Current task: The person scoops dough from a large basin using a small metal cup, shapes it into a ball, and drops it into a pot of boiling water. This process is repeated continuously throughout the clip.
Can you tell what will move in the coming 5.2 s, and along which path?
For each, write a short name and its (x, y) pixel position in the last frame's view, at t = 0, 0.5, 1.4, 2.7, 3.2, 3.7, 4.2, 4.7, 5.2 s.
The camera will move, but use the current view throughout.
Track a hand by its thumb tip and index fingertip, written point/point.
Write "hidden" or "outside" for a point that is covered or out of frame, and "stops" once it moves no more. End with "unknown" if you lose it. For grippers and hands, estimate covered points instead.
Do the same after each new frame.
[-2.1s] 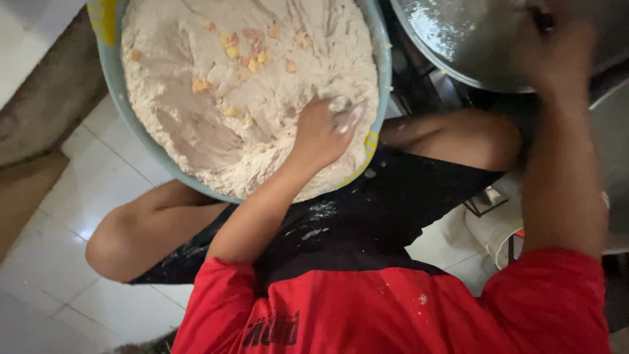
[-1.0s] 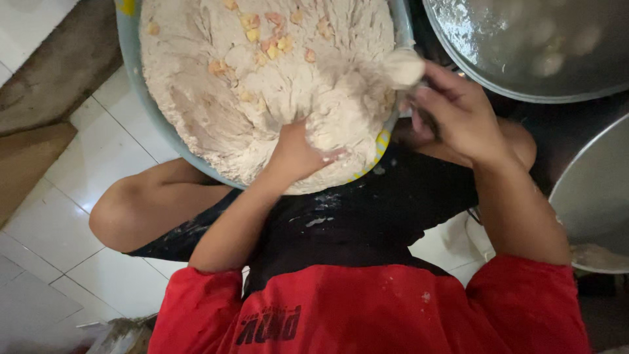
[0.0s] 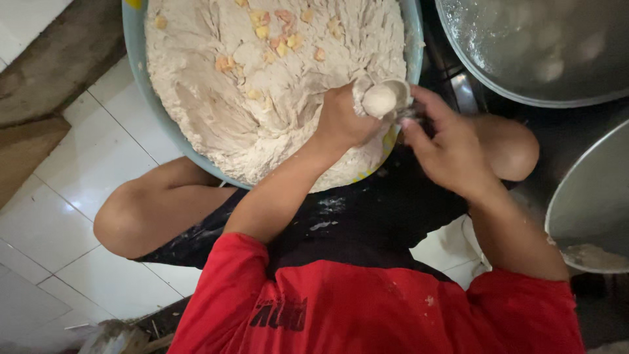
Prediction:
small metal scoop with dark handle: (396, 98) (463, 43) (452, 46) (390, 91) (533, 13) (528, 27) (394, 93) (497, 17) outside
dough ball: (379, 99) (459, 31) hidden hidden hidden hidden hidden hidden hidden
dough ball: hidden hidden hidden hidden hidden hidden (389, 90) (497, 2) hidden
left hand: (391, 106)/(382, 89) (374, 115)/(368, 97) (392, 88)/(384, 68) (389, 103)/(377, 84) (380, 124)/(372, 101) (402, 88)/(392, 80) (398, 103)/(383, 83) (374, 123)/(365, 108) (390, 99)/(377, 90)
right hand: (405, 124)/(406, 89) (476, 57)/(469, 35) (478, 70)/(473, 63) (400, 112)/(398, 82) outside (521, 41)/(521, 30) (408, 109)/(399, 81) (508, 29)/(493, 10) outside

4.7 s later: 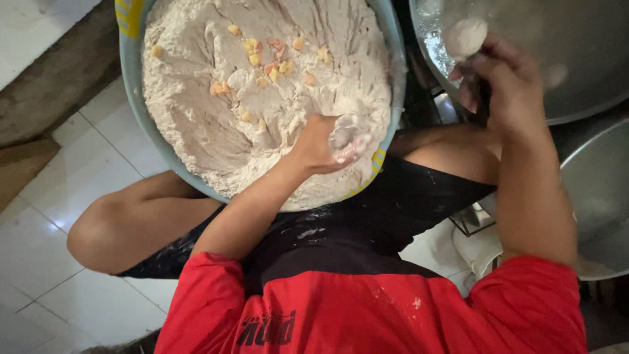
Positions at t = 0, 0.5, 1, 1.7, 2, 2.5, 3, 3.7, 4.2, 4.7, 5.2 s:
small metal scoop with dark handle: (469, 49) outside (394, 90) (456, 40) (480, 7) (340, 97) (358, 81) (383, 58) (365, 107) (375, 83) outside
dough ball: hidden hidden (370, 104) (450, 26) outside hidden hidden hidden hidden hidden hidden
dough ball: hidden hidden hidden hidden hidden hidden hidden hidden (344, 115) (369, 79) hidden
left hand: (363, 145)/(354, 130) (377, 122)/(364, 114) (384, 109)/(377, 97) (328, 110)/(329, 96) (292, 117)/(291, 99) (301, 133)/(297, 104) (354, 141)/(347, 123) (339, 125)/(349, 107) (362, 123)/(346, 103) (322, 113)/(320, 100) (328, 110)/(319, 105)
right hand: (479, 59)/(465, 43) outside (408, 111)/(410, 81) (461, 46)/(455, 34) (484, 17)/(476, 9) (363, 139)/(347, 75) outside (406, 97)/(398, 54) (379, 131)/(377, 96) (389, 95)/(381, 71) outside

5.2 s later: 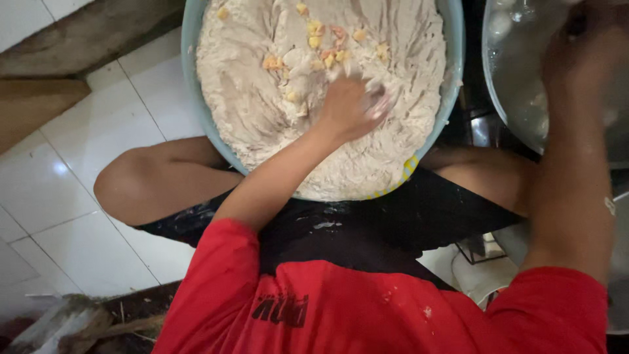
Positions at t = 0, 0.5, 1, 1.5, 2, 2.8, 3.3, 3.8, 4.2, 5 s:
small metal scoop with dark handle: (576, 18) (467, 83) (434, 104) (440, 106) (544, 44) (486, 78) (502, 75) (517, 72) (530, 69) (404, 121)
dough ball: hidden (396, 107) (399, 107) (434, 101) hidden hidden hidden hidden hidden hidden
dough ball: hidden hidden hidden hidden (396, 110) (487, 68) hidden hidden hidden hidden
dough ball: hidden hidden hidden hidden hidden hidden hidden hidden (377, 105) (397, 120)
left hand: (385, 106)/(376, 100) (412, 116)/(404, 92) (417, 113)/(407, 95) (414, 131)/(396, 100) (413, 117)/(402, 103) (380, 127)/(388, 118) (357, 141)/(346, 124) (313, 100)/(289, 71) (388, 121)/(384, 99) (406, 124)/(400, 114)
right hand: (587, 27)/(580, 13) (474, 107)/(480, 92) (441, 130)/(445, 98) (453, 117)/(448, 89) (520, 61)/(524, 46) (495, 101)/(493, 74) (538, 73)/(544, 61) (533, 95)/(538, 90) (527, 97)/(536, 86) (414, 142)/(422, 110)

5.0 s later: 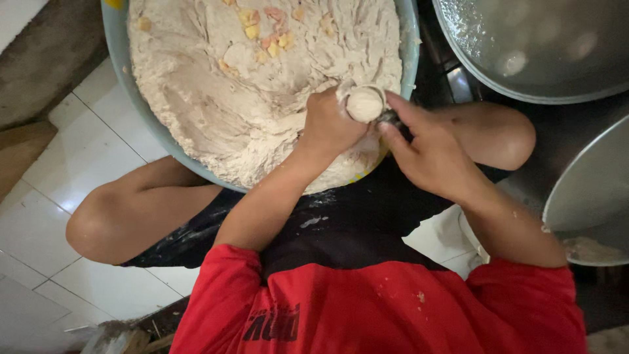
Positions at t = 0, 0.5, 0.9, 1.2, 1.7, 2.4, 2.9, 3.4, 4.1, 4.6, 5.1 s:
small metal scoop with dark handle: (370, 105) outside (428, 50) (367, 105) (429, 69) (400, 88) (379, 108) (413, 75) (476, 36) (396, 77) (490, 13)
dough ball: (365, 103) outside hidden hidden hidden hidden hidden hidden hidden hidden hidden
dough ball: hidden hidden (352, 97) (364, 103) (424, 64) hidden hidden hidden hidden hidden hidden
dough ball: hidden hidden hidden hidden hidden (363, 99) (374, 106) (411, 68) hidden hidden hidden
dough ball: hidden hidden hidden hidden hidden hidden hidden hidden hidden (371, 88) (485, 5)
left hand: (376, 104)/(368, 94) (365, 118)/(352, 87) (373, 97)/(359, 84) (376, 104)/(368, 92) (358, 131)/(342, 109) (384, 104)/(371, 88) (370, 121)/(344, 73) (313, 131)/(324, 109) (367, 91)/(366, 77) (385, 95)/(371, 78) (378, 103)/(356, 70)
right hand: (385, 126)/(388, 90) (511, 10)/outside (441, 83)/(439, 51) (384, 123)/(380, 85) (440, 87)/(429, 62) (411, 114)/(416, 76) (390, 125)/(382, 95) (424, 96)/(413, 66) (472, 62)/(489, 35) (404, 104)/(411, 70) (496, 35)/(504, 7)

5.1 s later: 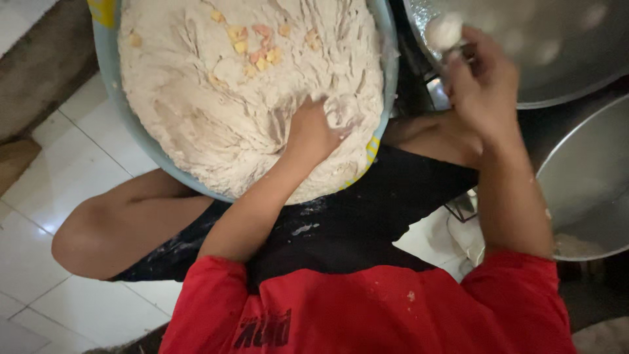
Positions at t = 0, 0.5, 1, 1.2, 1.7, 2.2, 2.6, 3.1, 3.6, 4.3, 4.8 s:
small metal scoop with dark handle: (448, 37) (418, 64) (355, 115) (365, 104) outside (438, 11) (443, 27) (453, 27) (371, 95) (465, 21) (364, 115)
dough ball: hidden (341, 109) (353, 111) (360, 101) outside hidden hidden hidden hidden hidden hidden
dough ball: hidden hidden hidden hidden hidden hidden hidden hidden hidden (346, 111) (360, 112)
left hand: (356, 122)/(332, 93) (364, 108)/(348, 103) (357, 126)/(346, 111) (325, 117)/(328, 87) (210, 86)/(180, 88) (327, 121)/(313, 114) (352, 106)/(339, 81) (365, 101)/(356, 78) (372, 109)/(359, 87) (366, 113)/(352, 97) (366, 123)/(351, 104)
right hand: (455, 57)/(459, 32) (429, 84)/(436, 75) (368, 129)/(364, 116) (379, 118)/(375, 108) outside outside (455, 41)/(456, 25) (456, 57)/(465, 41) (380, 122)/(380, 76) (459, 42)/(462, 15) (373, 131)/(364, 103)

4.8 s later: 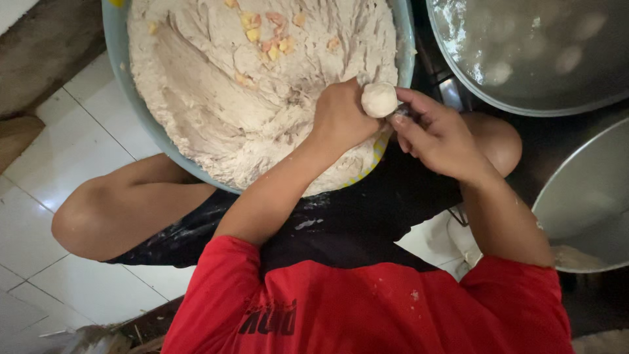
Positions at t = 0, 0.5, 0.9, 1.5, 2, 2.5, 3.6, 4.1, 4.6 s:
small metal scoop with dark handle: (384, 102) (522, 2) (503, 14) (400, 76) (452, 28) (391, 84) (493, 30) (504, 36) (423, 74)
dough ball: hidden hidden (359, 82) (375, 85) (449, 20) hidden hidden hidden hidden
left hand: (384, 112)/(370, 91) (362, 96)/(347, 83) (378, 90)/(371, 73) (391, 89)/(383, 70) (381, 112)/(371, 98) (380, 100)/(371, 82) (373, 111)/(373, 89) (388, 93)/(380, 66) (400, 91)/(391, 64)
right hand: (393, 120)/(385, 90) (517, 23)/outside (491, 41)/(507, 10) (406, 102)/(413, 57) (453, 52)/(465, 12) (401, 107)/(405, 70) (489, 59)/(504, 57) (503, 60)/(520, 45) (428, 96)/(433, 69)

